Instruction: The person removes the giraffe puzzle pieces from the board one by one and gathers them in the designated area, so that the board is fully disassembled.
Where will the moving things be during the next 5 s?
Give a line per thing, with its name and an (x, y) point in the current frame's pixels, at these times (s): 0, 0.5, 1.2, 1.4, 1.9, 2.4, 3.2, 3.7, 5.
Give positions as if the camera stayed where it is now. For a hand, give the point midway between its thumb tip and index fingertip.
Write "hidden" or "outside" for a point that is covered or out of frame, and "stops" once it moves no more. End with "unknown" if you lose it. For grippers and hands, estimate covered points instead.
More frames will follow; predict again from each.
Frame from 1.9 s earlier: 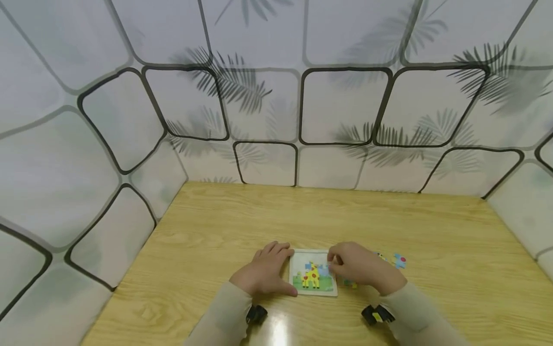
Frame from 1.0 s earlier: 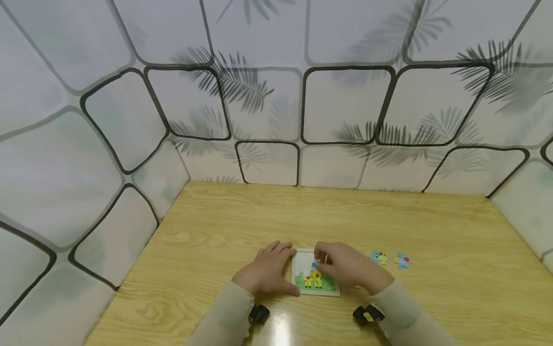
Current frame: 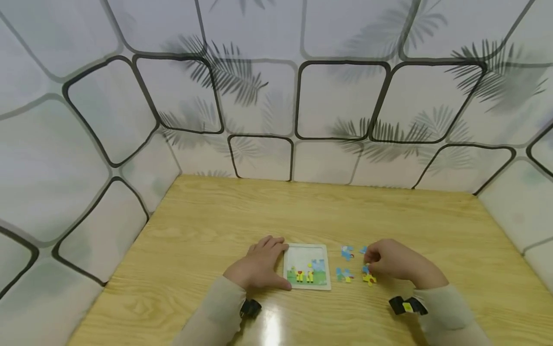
light blue puzzle piece: (319, 265) (319, 265) (320, 267) (320, 266) (319, 265) (357, 259) (398, 278) hidden (399, 282)
right hand: (365, 267) (336, 258) (319, 267) (320, 268) (320, 264) (356, 258) (403, 275) (366, 273) (293, 278)

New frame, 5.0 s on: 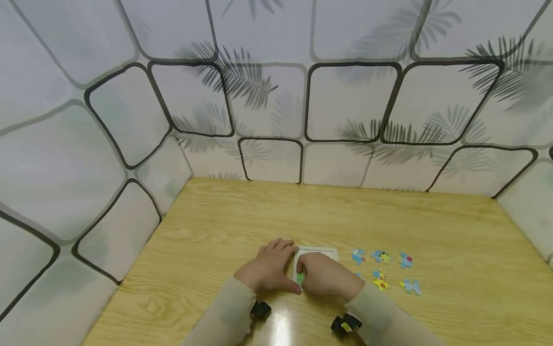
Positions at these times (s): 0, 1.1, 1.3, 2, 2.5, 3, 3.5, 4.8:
green puzzle piece with red and yellow detail: (301, 279) (346, 289) (349, 301) (356, 304) stops
green and yellow giraffe legs puzzle piece: (316, 281) (316, 281) (316, 281) (316, 281) (315, 281) (319, 280) (366, 288) (378, 306)
right hand: (303, 280) (342, 281) (347, 294) (325, 279) (319, 282) (323, 279) (368, 285) (332, 282)

